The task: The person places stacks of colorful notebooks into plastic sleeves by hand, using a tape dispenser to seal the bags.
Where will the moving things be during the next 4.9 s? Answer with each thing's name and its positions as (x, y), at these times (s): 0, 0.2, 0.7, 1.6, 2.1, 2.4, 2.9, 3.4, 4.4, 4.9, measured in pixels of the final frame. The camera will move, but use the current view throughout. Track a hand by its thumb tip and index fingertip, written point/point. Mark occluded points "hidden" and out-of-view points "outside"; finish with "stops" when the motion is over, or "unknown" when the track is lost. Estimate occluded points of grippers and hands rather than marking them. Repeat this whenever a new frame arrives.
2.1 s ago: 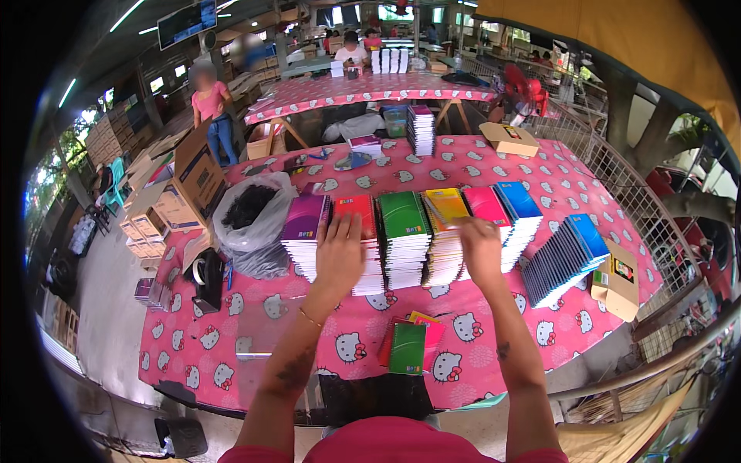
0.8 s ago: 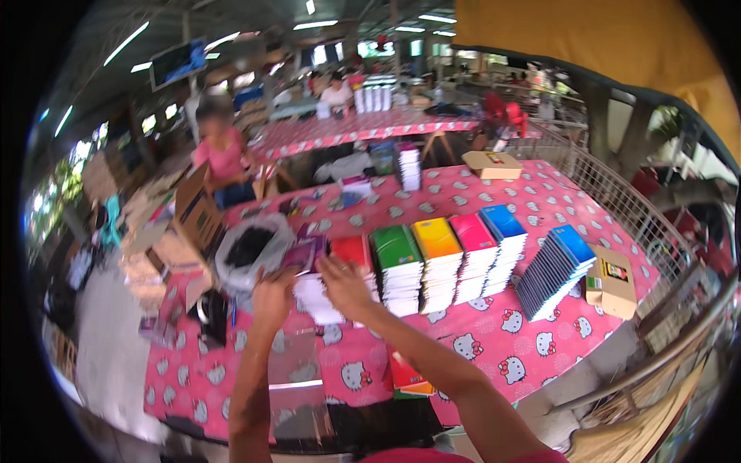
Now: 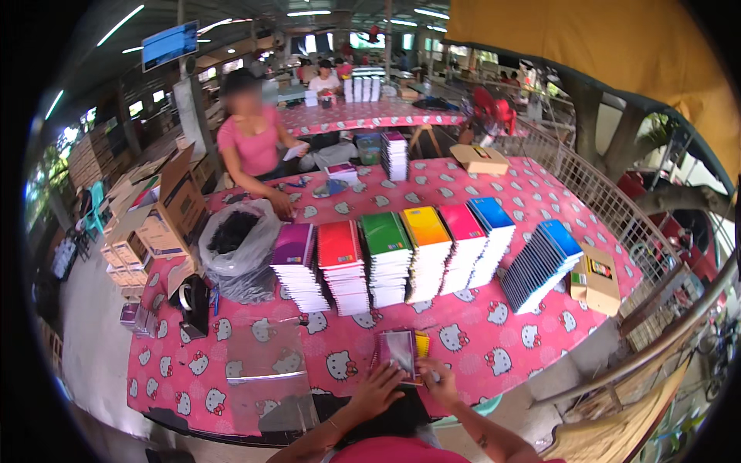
stack of colorful spiral notebooks: (401, 355) (403, 356) (367, 366) (250, 377) (249, 375) (254, 368) (265, 370) stops
clear plastic sleeve: (265, 351) (265, 351) (265, 351) (265, 351) (265, 351) (265, 351) (265, 351) (271, 368) (268, 369) (263, 351)
left hand: (403, 389)/(405, 375) (389, 356)/(378, 341) (348, 391)/(343, 362) (261, 397)/(249, 364) (264, 394)/(250, 364) (246, 358)/(250, 368) (245, 356)/(253, 375) (260, 423)/(256, 416) (254, 419)/(250, 408) (238, 378)/(242, 381)
right hand: (419, 373)/(420, 361) (417, 348)/(420, 344) (378, 362)/(377, 359) (255, 396)/(267, 361) (259, 397)/(265, 362) (303, 392)/(297, 355) (293, 366)/(299, 361) (315, 413)/(308, 408) (303, 412)/(305, 407) (273, 401)/(269, 383)

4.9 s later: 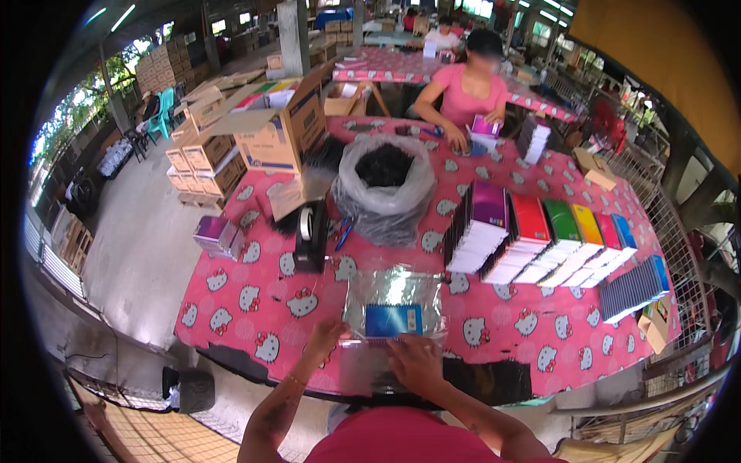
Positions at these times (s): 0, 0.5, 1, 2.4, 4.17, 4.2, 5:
clear plastic sleeve: (394, 304) (392, 303) (397, 300) (389, 316) (390, 321) (390, 321) (370, 319)
left hand: (343, 328)/(345, 330) (380, 283)/(380, 278) (394, 288)/(393, 281) (385, 340)/(382, 320) (367, 322)/(367, 310) (363, 322)/(364, 310) (291, 271)/(289, 270)
right hand: (395, 361)/(396, 341) (378, 362)/(378, 338) (384, 360)/(381, 337) (407, 342)/(404, 323) (421, 273)/(408, 285) (422, 275)/(408, 283) (374, 335)/(375, 306)

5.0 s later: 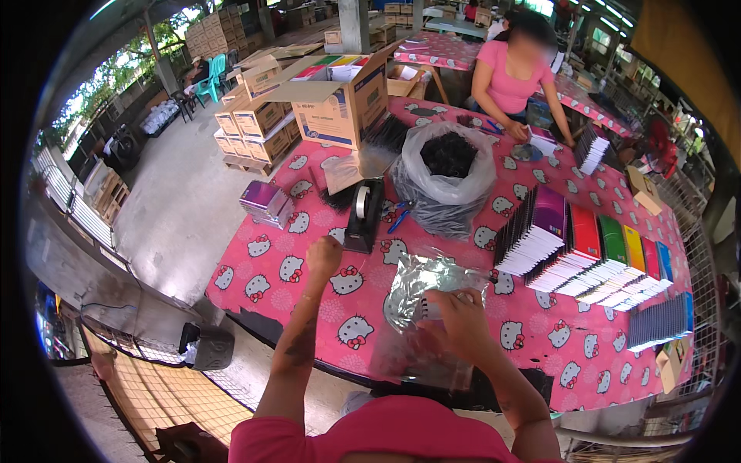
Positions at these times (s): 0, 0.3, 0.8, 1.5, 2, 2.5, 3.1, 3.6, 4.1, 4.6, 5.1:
stack of colorful spiral notebooks: (433, 313) (429, 318) (441, 317) (441, 315) (444, 322) (441, 315) (442, 311) (436, 314) (445, 313) (451, 303) (443, 312)
clear plastic sleeve: (426, 308) (425, 316) (441, 315) (441, 313) (444, 319) (441, 312) (439, 308) (434, 312) (445, 311) (451, 300) (444, 309)
left hand: (343, 247)/(341, 245) (408, 306)/(418, 294) (439, 298)/(443, 293) (424, 314)/(432, 292) (440, 301)/(442, 286) (433, 298)/(433, 283) (354, 233)/(355, 231) (437, 296)/(437, 287) (441, 270)/(439, 248) (433, 320)/(420, 292) (361, 237)/(357, 232)
right hand: (422, 324)/(430, 295) (418, 325)/(423, 301) (450, 336)/(449, 306) (446, 319)/(444, 295) (446, 316)/(448, 306) (449, 299)/(457, 278) (452, 298)/(457, 286) (446, 300)/(453, 286) (459, 295)/(463, 286) (465, 311)/(456, 297) (472, 293)/(474, 278)

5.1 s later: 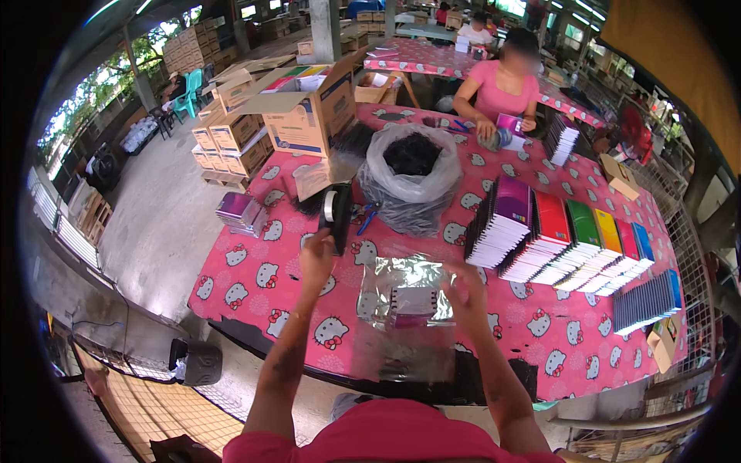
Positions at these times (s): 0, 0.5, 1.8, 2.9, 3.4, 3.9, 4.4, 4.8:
stack of colorful spiral notebooks: (413, 306) (405, 316) (412, 308) (414, 308) (415, 311) (412, 310) (416, 310) (396, 295)
clear plastic sleeve: (413, 302) (401, 313) (412, 304) (415, 305) (413, 308) (412, 307) (416, 310) (396, 295)
left hand: (332, 239)/(329, 234) (313, 250)/(312, 245) (408, 301)/(409, 279) (333, 235)/(326, 228) (323, 242)/(324, 242) (419, 294)/(415, 284) (431, 318)/(430, 278) (387, 306)/(376, 282)
right hand: (440, 286)/(442, 270) (396, 316)/(402, 298) (417, 293)/(419, 276) (423, 302)/(429, 289) (426, 302)/(431, 290) (424, 300)/(431, 287) (431, 300)/(439, 283) (413, 295)/(416, 271)

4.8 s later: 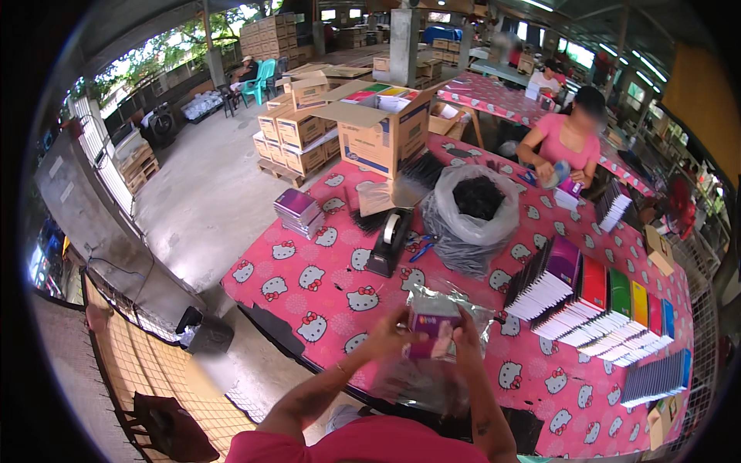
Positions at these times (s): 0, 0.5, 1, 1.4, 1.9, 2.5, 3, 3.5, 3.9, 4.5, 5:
stack of colorful spiral notebooks: (433, 328) (277, 196) (287, 198) (294, 197) stops
clear plastic sleeve: (433, 328) (277, 196) (287, 198) (294, 197) stops
left hand: (424, 336)/(417, 311) (270, 188)/(272, 206) (272, 191)/(273, 193) (276, 182)/(264, 179) (619, 356)/(634, 338) (644, 329)/(654, 320) (576, 404)/(588, 380) (578, 390)/(594, 376) (602, 319)/(608, 292) (549, 414)/(561, 401) (638, 316)/(644, 311)
right hand: (450, 331)/(457, 308) (478, 359)/(483, 351) (497, 390)/(503, 383) (523, 380)/(536, 372) (653, 350)/(669, 331) (556, 413)/(563, 404) (632, 335)/(650, 316) (566, 410)/(570, 401) (604, 326)/(616, 306) (572, 405)/(582, 394) (639, 368)/(644, 361)

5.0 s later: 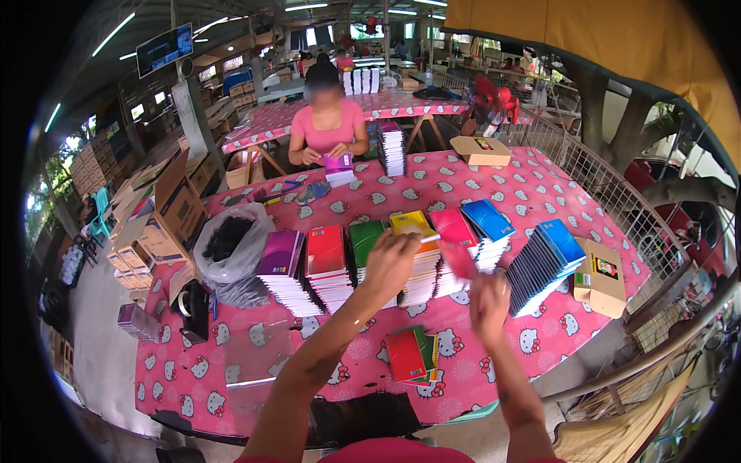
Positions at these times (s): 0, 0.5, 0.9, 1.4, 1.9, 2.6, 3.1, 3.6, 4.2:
stack of colorful spiral notebooks: (411, 354) (414, 354) (405, 358) (415, 356) (397, 364) (264, 386) (265, 391) (256, 381) (278, 369)
left hand: (412, 248)/(416, 238) (414, 382)/(421, 366) (274, 293)/(277, 271) (395, 356)/(379, 343) (374, 387)/(366, 357) (270, 402)/(255, 378) (264, 406)/(238, 366) (255, 377)/(237, 367) (262, 362)/(255, 372)
right hand: (477, 290)/(475, 281) (492, 248)/(488, 221) (473, 295)/(468, 285) (435, 345)/(441, 342) (405, 348)/(401, 348) (257, 405)/(276, 368) (275, 411)/(278, 378) (296, 395)/(292, 353) (298, 368)/(306, 362)

